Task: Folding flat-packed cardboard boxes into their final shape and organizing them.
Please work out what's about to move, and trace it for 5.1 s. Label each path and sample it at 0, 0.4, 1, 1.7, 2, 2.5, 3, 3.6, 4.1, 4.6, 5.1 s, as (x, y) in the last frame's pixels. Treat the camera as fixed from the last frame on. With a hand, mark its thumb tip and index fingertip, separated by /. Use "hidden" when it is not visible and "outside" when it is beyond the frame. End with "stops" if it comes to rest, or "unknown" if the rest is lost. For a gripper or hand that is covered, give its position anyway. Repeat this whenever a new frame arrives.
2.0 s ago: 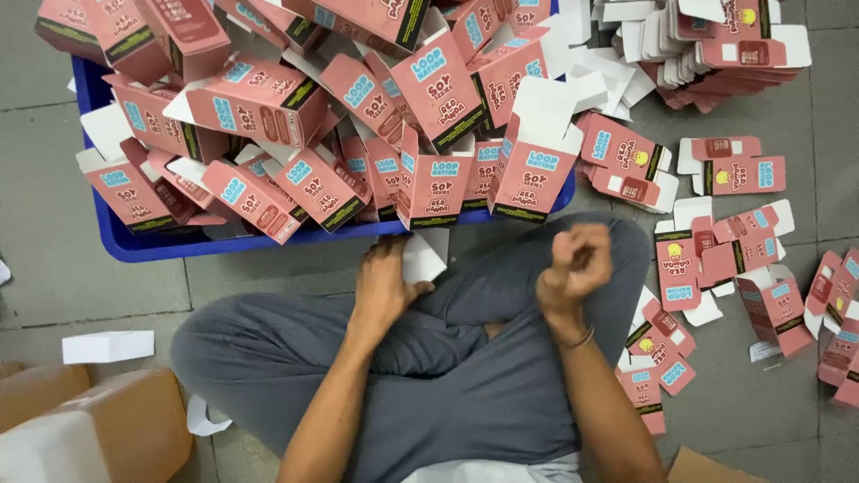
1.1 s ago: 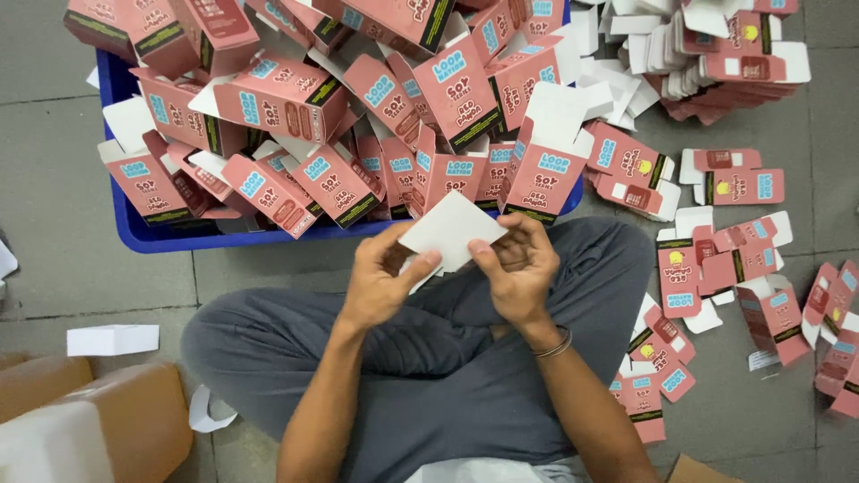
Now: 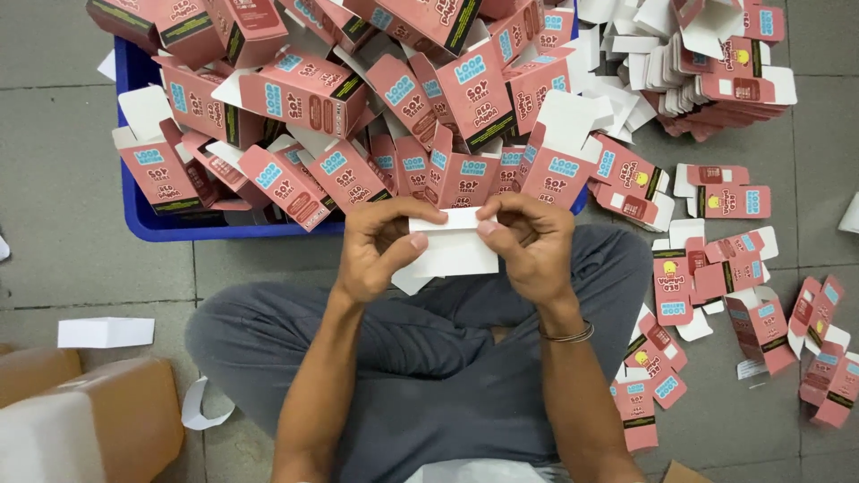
white card insert: (452, 243) (459, 224) (462, 230) (450, 222) (448, 239) (402, 240) (399, 234) (437, 243) (439, 258) (447, 255) (462, 235)
pink cardboard box: (558, 166) (558, 166) (558, 166) (558, 166) (558, 166) (558, 166) (551, 175) (458, 248) (456, 244) (465, 242) (472, 242)
left hand: (420, 240)/(439, 218) (451, 278)/(443, 234) (442, 274)/(440, 230) (445, 251)/(428, 240) (445, 273)/(423, 205) (403, 282)/(393, 199) (394, 271)/(387, 182) (455, 282)/(430, 200) (477, 294)/(466, 229) (480, 306)/(465, 248) (459, 301)/(441, 222)
right hand: (483, 226)/(486, 219) (509, 207)/(510, 190) (507, 219)/(523, 211) (471, 249)/(485, 243) (479, 268)/(527, 204) (536, 188)/(605, 161) (506, 213)/(581, 155) (429, 292)/(462, 232) (430, 285)/(458, 228) (439, 290)/(463, 229) (450, 290)/(468, 227)

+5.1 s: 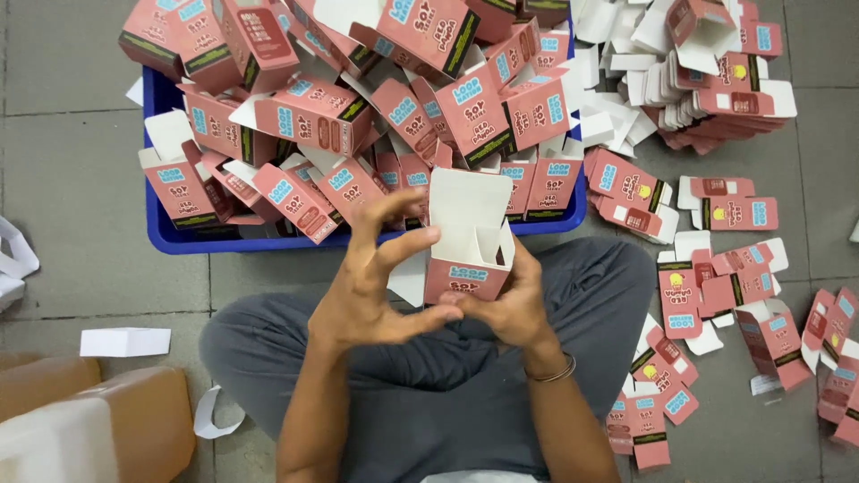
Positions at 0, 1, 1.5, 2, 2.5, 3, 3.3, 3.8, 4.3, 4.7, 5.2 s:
pink cardboard box: (468, 250) outside hidden hidden hidden hidden hidden hidden hidden hidden hidden
pink cardboard box: (679, 293) (679, 293) (679, 293) (679, 293) (679, 293) (679, 293) (680, 275) (717, 282) (562, 251) (495, 253) (486, 265)
left hand: (459, 307)/(438, 231) outside (309, 92)/(271, 63) (283, 176)/(274, 178) (347, 247)/(337, 251) (482, 321)/(480, 319) (477, 318)/(475, 318) (481, 315)/(478, 311) (518, 332)/(543, 208) (476, 312)/(476, 233) (458, 299)/(469, 209)
right hand: (452, 299)/(469, 238) (499, 263)/(522, 219) (515, 270)/(526, 244) (511, 283)/(521, 263) (603, 281)/(616, 274) (643, 296)/(701, 281) (639, 301)/(683, 283) (656, 308)/(728, 293) (476, 339)/(539, 253) (454, 327)/(499, 269) (480, 287)/(506, 218)

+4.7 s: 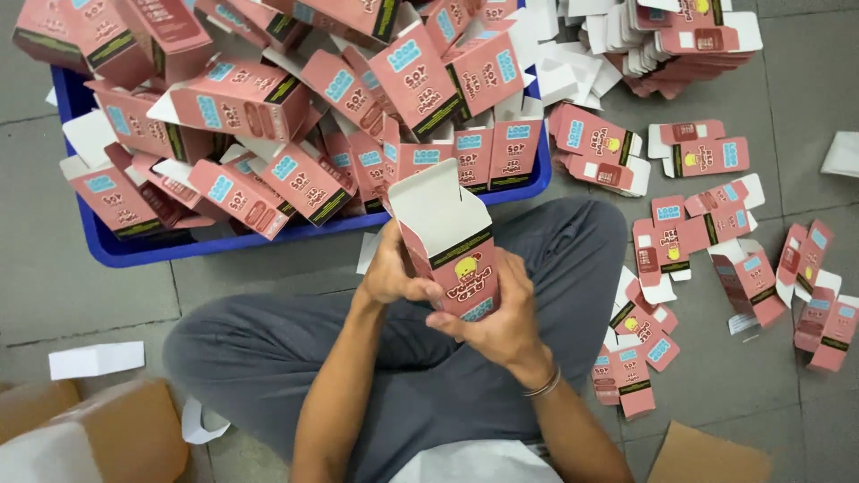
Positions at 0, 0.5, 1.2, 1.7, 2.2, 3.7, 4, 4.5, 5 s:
pink cardboard box: (451, 248) (437, 266) (451, 273) (449, 288) (438, 282) (439, 288) (442, 288) (447, 294) (455, 292)
left hand: (449, 303)/(443, 220) (426, 294)/(431, 197) (432, 290)/(429, 256) (424, 268)/(405, 254) (448, 283)/(427, 267) (449, 270)/(454, 250) (450, 268)/(456, 252) (452, 264)/(456, 256) (453, 272)/(439, 243)
right hand: (425, 323)/(469, 256) (447, 280)/(469, 203) (452, 282)/(467, 243) (451, 293)/(477, 243) (444, 291)/(486, 219) (445, 285)/(460, 252) (446, 282)/(461, 254) (450, 274)/(461, 254) (462, 261)/(468, 243)

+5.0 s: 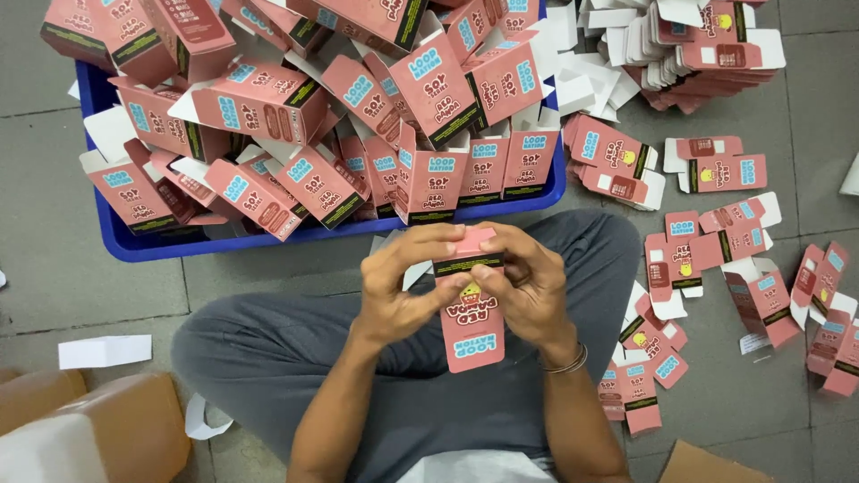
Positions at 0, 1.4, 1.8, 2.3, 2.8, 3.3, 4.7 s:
pink cardboard box: (471, 298) (475, 259) (512, 229) (528, 160) (531, 154) stops
white card insert: (412, 270) (412, 270) (412, 270) (412, 270) (400, 260) (400, 259) (473, 258)
left hand: (469, 278)/(456, 248) (458, 295)/(440, 233) (479, 274)/(465, 230) (402, 262)/(394, 260) (449, 261)/(435, 258) (427, 261)/(430, 257) (451, 263)/(448, 256)
right hand: (477, 267)/(483, 249) (562, 235)/(498, 207) (494, 272)/(524, 235) (536, 170)/(564, 137) (555, 189)/(585, 166) (554, 196)/(587, 184) (492, 255)/(502, 232)

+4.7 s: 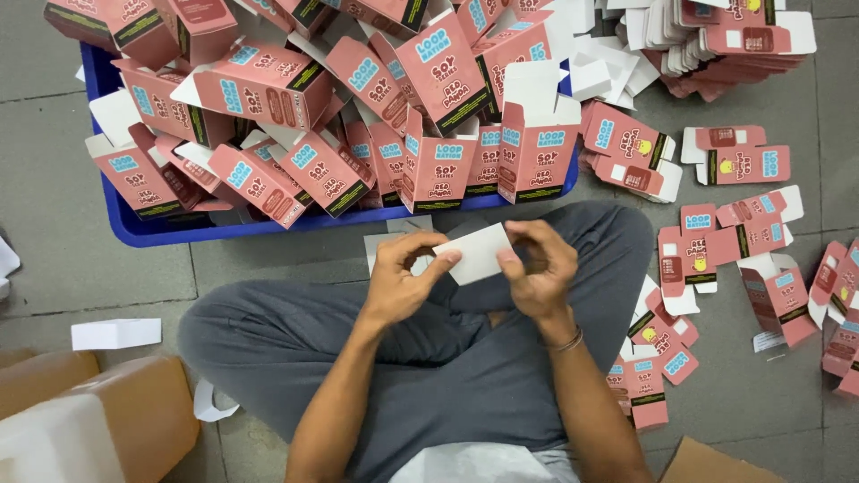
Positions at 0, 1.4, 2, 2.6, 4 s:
pink cardboard box: (540, 145) (540, 145) (540, 145) (540, 145) (456, 232)
white card insert: (476, 254) (477, 252) (456, 244) (456, 254) (440, 244)
left hand: (455, 256)/(452, 249) (456, 292)/(455, 261) (426, 270)/(433, 259) (454, 287)/(432, 230) (459, 280)/(441, 195)
right hand: (497, 249)/(508, 225) (489, 236)/(492, 236) (461, 269)/(472, 261) (466, 277)/(520, 220) (438, 284)/(471, 217)

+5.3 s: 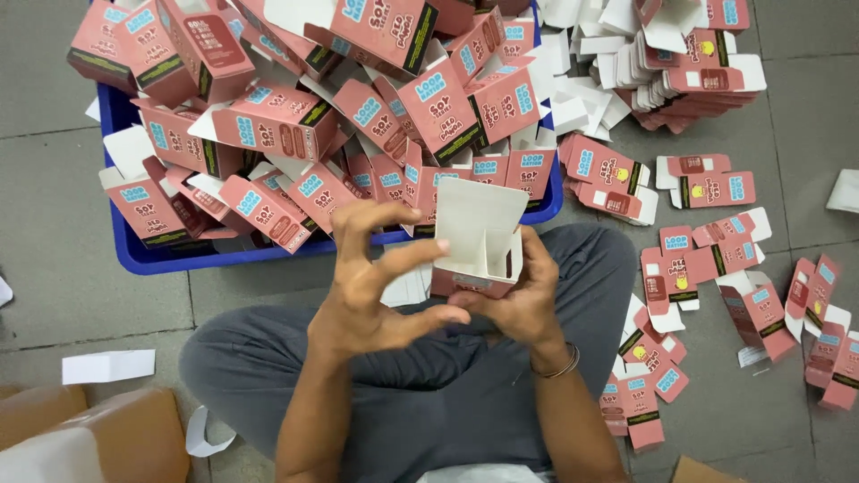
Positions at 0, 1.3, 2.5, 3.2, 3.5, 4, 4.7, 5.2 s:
pink cardboard box: (670, 274) (670, 274) (670, 274) (675, 270) (676, 281) (584, 269) (526, 249) (463, 230)
left hand: (470, 318)/(449, 243) outside (512, 306)/(501, 305) (514, 315)/(516, 301) (510, 321)/(516, 291) (523, 303)/(532, 264) (503, 274)/(485, 231) (453, 286)/(416, 221)
right hand: (457, 305)/(489, 235) (507, 271)/(521, 241) (651, 280)/(699, 264) (641, 273)/(720, 258) (675, 281)/(703, 258) (634, 246)/(584, 236) (564, 217)/(497, 225) (477, 285)/(558, 198)

